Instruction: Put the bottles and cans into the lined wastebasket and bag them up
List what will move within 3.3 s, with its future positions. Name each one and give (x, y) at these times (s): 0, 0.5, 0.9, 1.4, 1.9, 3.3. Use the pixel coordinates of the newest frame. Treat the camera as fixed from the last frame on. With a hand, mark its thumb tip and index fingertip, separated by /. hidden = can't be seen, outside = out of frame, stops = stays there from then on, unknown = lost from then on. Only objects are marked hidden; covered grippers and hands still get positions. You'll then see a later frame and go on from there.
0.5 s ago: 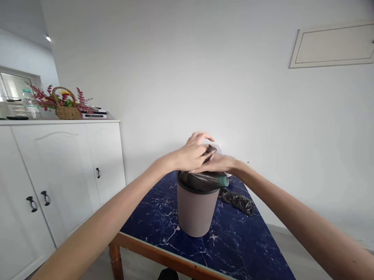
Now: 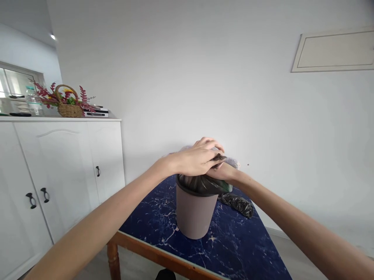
filled black trash bag: (203, 183) (210, 176) (207, 178) (208, 179) (205, 183) (194, 186)
left hand: (224, 161)/(224, 163) (207, 169)/(208, 158) (201, 157)/(203, 164) (205, 162)/(209, 166) (209, 151)/(210, 160) (192, 163)/(188, 171)

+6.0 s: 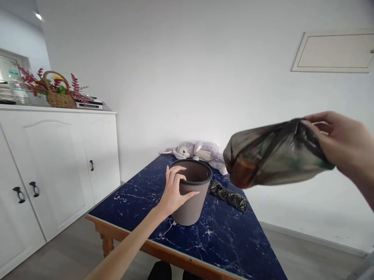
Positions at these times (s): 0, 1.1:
mauve plastic wastebasket: (191, 194) (180, 184)
left hand: (196, 190)/(186, 182) (166, 198)/(162, 190)

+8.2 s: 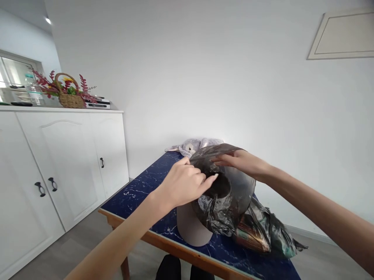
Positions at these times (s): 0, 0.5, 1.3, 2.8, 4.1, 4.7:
mauve plastic wastebasket: (194, 220) (194, 220) (198, 215) (235, 179) stops
black bin liner: (222, 187) (206, 191) (202, 195) (242, 167) stops
left hand: (215, 179)/(201, 185) (173, 172)/(160, 183) (179, 240)/(178, 195) (168, 211)/(169, 200) (167, 207)/(168, 206) (167, 204)/(167, 203)
right hand: (215, 157)/(210, 161) (216, 158)/(205, 169) (215, 212)/(224, 175) (221, 218)/(216, 220) (211, 228)/(208, 233) (213, 225)/(210, 229)

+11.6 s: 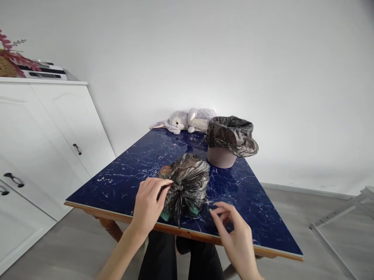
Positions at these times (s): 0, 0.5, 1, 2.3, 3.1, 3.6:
filled black trash bag: (186, 187) (185, 188) (185, 192) (179, 208) (176, 206) (179, 198)
clear bottle with teal cap: hidden (176, 205) (185, 198) hidden (121, 157) (121, 157)
clear bottle with teal cap: hidden (197, 211) (197, 211) (197, 211) (197, 211) (194, 202)
left hand: (169, 187)/(174, 184) (157, 180)/(155, 178) (190, 230)/(199, 223) unknown
right hand: (213, 212)/(213, 206) (209, 214)/(210, 205) (202, 260)/(198, 244) (192, 218)/(194, 193) (201, 208)/(199, 190) (211, 202)/(206, 188)

